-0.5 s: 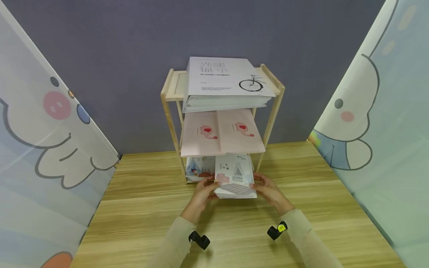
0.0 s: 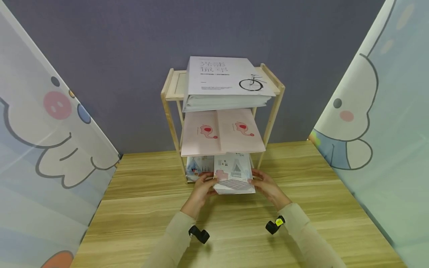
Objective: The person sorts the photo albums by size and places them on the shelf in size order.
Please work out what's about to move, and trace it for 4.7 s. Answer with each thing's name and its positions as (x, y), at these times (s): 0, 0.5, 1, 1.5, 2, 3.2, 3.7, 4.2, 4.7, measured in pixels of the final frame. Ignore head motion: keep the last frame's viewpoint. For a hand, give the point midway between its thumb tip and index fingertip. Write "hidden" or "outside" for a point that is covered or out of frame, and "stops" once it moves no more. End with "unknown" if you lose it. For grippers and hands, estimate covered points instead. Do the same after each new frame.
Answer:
left hand: (216, 179) (214, 176) (214, 173) (213, 171) (212, 169) (215, 165) (219, 164) (221, 165) (223, 165)
right hand: (251, 178) (249, 175) (249, 173) (245, 171) (244, 169) (243, 166) (243, 163) stops

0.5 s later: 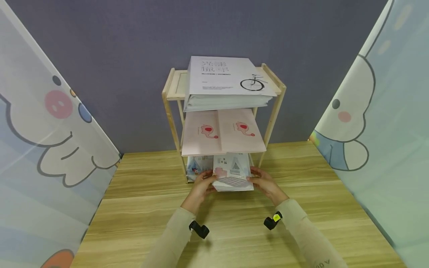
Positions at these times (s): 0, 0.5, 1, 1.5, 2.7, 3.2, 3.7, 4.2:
left hand: (214, 176) (215, 173) (213, 171) (213, 168) (215, 165) (219, 164) (221, 165) (223, 165)
right hand: (249, 175) (249, 173) (245, 171) (244, 169) (243, 166) (243, 163) stops

